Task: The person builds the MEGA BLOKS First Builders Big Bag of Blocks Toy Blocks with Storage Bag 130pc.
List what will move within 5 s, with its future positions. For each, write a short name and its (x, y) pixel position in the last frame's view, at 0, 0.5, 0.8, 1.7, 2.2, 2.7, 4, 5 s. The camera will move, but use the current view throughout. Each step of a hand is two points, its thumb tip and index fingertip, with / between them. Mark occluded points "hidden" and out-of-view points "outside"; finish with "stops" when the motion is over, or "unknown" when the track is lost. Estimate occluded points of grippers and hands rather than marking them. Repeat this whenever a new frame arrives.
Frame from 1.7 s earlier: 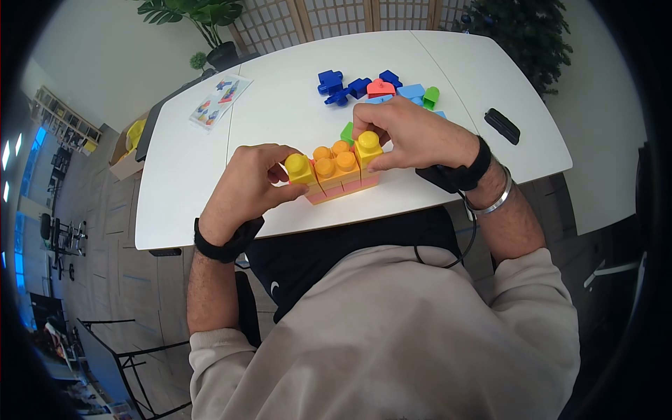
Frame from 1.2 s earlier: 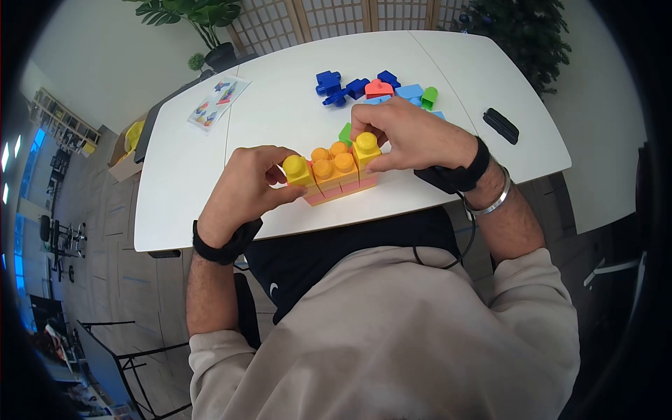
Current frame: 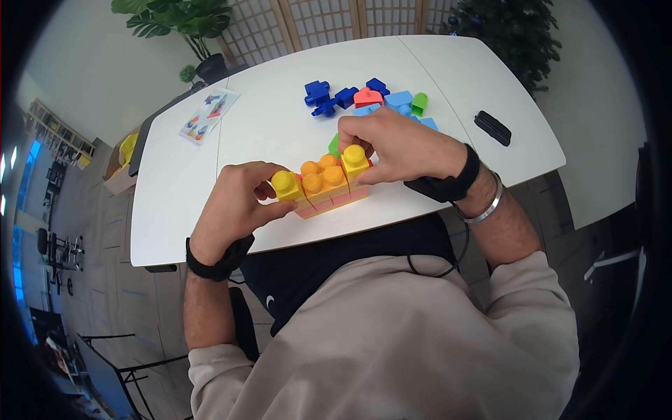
yellow single-stud block: (287, 187) (287, 185) (286, 186) (257, 191) (278, 190) stops
yellow single-stud block: (355, 161) (353, 161) (333, 177) stops
dark blue single-stud block: (377, 86) (377, 86) (377, 86) (377, 86) (377, 86) (351, 70) (295, 149) (318, 180)
dark blue single-stud block: (345, 98) (345, 98) (345, 98) (345, 98) (345, 98) (345, 98) (314, 150) (308, 181)
left hand: (292, 204)/(287, 176) (292, 202)/(287, 174) (289, 203)/(286, 177) (260, 207)/(261, 183) (277, 206)/(278, 184) (250, 201)/(232, 156) (281, 185)/(277, 140) (300, 205)/(285, 167)
right hand: (360, 177)/(352, 148) (357, 177)/(349, 149) (367, 162)/(360, 120) (404, 114)/(402, 97) (389, 92)/(382, 78) (361, 77)/(346, 73) (321, 156)/(281, 126) (330, 189)/(299, 144)

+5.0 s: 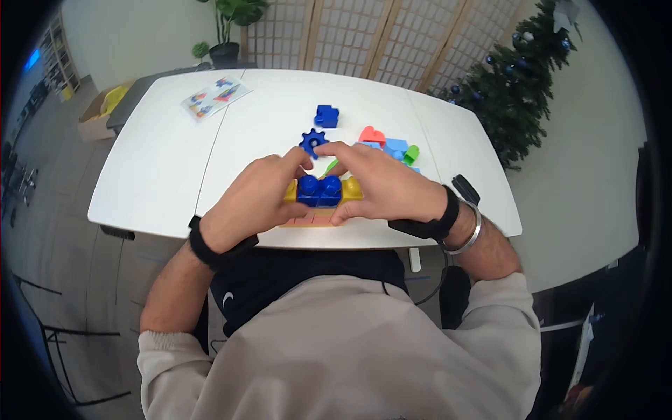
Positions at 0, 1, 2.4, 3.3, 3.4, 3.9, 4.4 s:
dark blue single-stud block: (327, 121) (327, 121) (334, 127) (302, 176) stops
dark blue single-stud block: (328, 110) (328, 110) (328, 110) (328, 110) (328, 110) (336, 93) (321, 179)
green single-stud block: (411, 155) (342, 159) (287, 179) stops
left hand: (304, 209)/(303, 170) (328, 193)/(316, 138) (281, 195)/(285, 162) stops
right hand: (339, 201)/(325, 155) (350, 164)/(329, 132) (340, 133)/(338, 121) (333, 112)/(327, 93) (335, 117)/(325, 93) (340, 100)/(336, 79) (330, 204)/(305, 141)

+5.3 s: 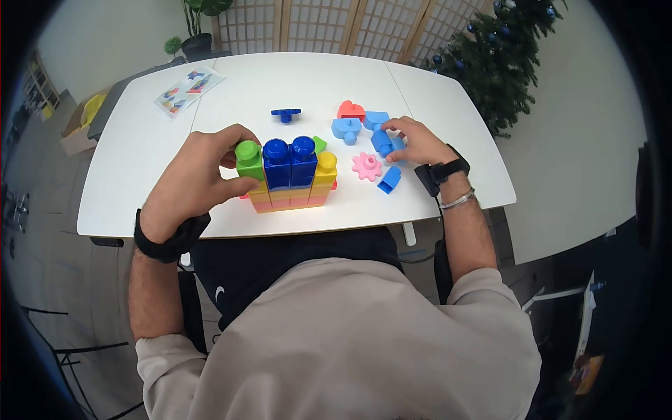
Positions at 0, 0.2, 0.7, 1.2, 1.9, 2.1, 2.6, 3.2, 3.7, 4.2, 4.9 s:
green single-stud block: (250, 161) (249, 160) (249, 161) (226, 162) (229, 161) stops
green single-stud block: (319, 145) (319, 145) (319, 145) (310, 158) (307, 155) (309, 155) (311, 155) (312, 159) (314, 159) (334, 151) (334, 151)
left hand: (253, 184)/(253, 146) (252, 183)/(252, 145) (253, 183)/(253, 148) (229, 185)/(233, 150) (234, 185)/(234, 149) (236, 183)/(236, 147) (241, 184)/(240, 147) (259, 188)/(242, 150) (256, 188)/(242, 151) (256, 179)/(241, 148) (256, 186)/(242, 144)
right hand: (390, 160)/(385, 128) (389, 160)/(379, 129) (399, 149)/(395, 124) (318, 159)/(305, 144) (303, 170)/(304, 143) (305, 172)/(307, 145) (305, 172)/(309, 145) (295, 182)/(299, 153) (294, 182)/(298, 154) (325, 178)/(319, 117) (395, 124)/(383, 107)

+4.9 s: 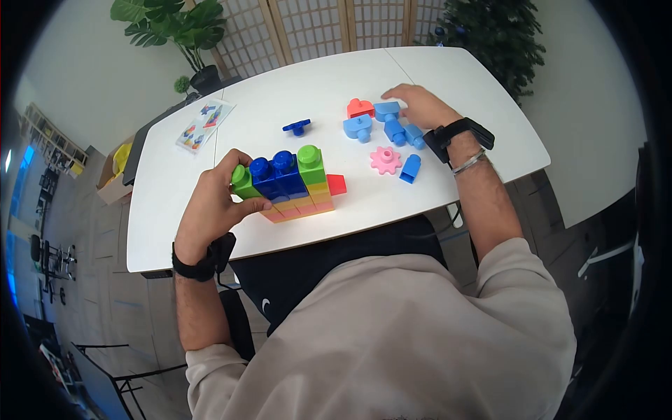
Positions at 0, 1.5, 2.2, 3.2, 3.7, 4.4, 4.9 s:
blue single-stud block: (395, 131) (395, 131) (395, 131) (386, 130) (373, 98) (261, 158) (259, 156)
light blue rounded wide block: (387, 110) (413, 108) (409, 104) hidden hidden (409, 115) (409, 115)
left hand: (271, 204)/(251, 168) (264, 196)/(248, 154) (274, 195)/(260, 163) (274, 202)/(256, 156) (270, 189)/(244, 139) (266, 161)/(247, 140) (269, 169)/(250, 148)
right hand: (403, 110)/(387, 96) (421, 121)/(407, 103) (415, 110)/(401, 94) (412, 140)/(394, 117) (386, 117)/(376, 94) (357, 132)/(362, 110) (417, 176)/(405, 161)

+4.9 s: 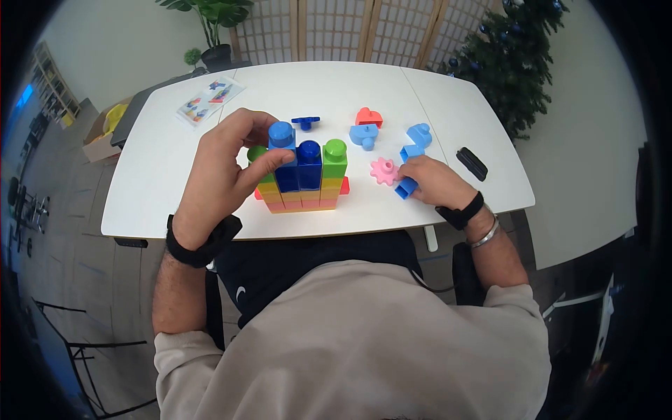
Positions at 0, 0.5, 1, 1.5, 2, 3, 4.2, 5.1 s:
orange and pink block structure: (301, 201) (301, 201) (301, 201) (301, 201) (301, 201) (301, 201) (301, 201) (288, 192)
yellow single-stud block: (332, 183) (332, 183) (332, 183) (332, 183) (332, 183) (332, 183) (332, 183) (288, 180)
dark blue single-stud block: (309, 159) (309, 159) (309, 159) (309, 159) (309, 159) (309, 159) (309, 159) (268, 152)
green single-stud block: (334, 159) (334, 159) (334, 159) (334, 159) (334, 159) (334, 159) (334, 159) (284, 153)
blue single-stud block: (281, 140) (283, 140) (281, 140) (281, 141) (285, 141) (285, 154) (292, 153) hidden
blue single-stud block: (406, 187) (327, 123) (308, 146) (308, 146) (308, 146) (308, 146) (308, 146) (265, 136)
light blue rounded wide block: (419, 134) (419, 133) (419, 132) (419, 131) (415, 105) (296, 126) (296, 126) (258, 112)
light blue single-stud block: (412, 152) (412, 152) (412, 152) (412, 152) (412, 152) (412, 152) (284, 95) (247, 73)
left hand: (289, 155)/(274, 130) (293, 154)/(277, 130) (291, 156)/(276, 128) (292, 164)/(275, 128) (291, 161)/(275, 127) (292, 160)/(273, 119) (286, 170)/(273, 130) (284, 167)/(244, 116)
right hand: (412, 193)/(404, 177) (332, 135)/(325, 105) (336, 171)/(322, 111) (419, 147)/(418, 128) (416, 112)/(418, 88) (364, 125)/(359, 82) (307, 133)/(277, 72) (297, 216)/(302, 172)

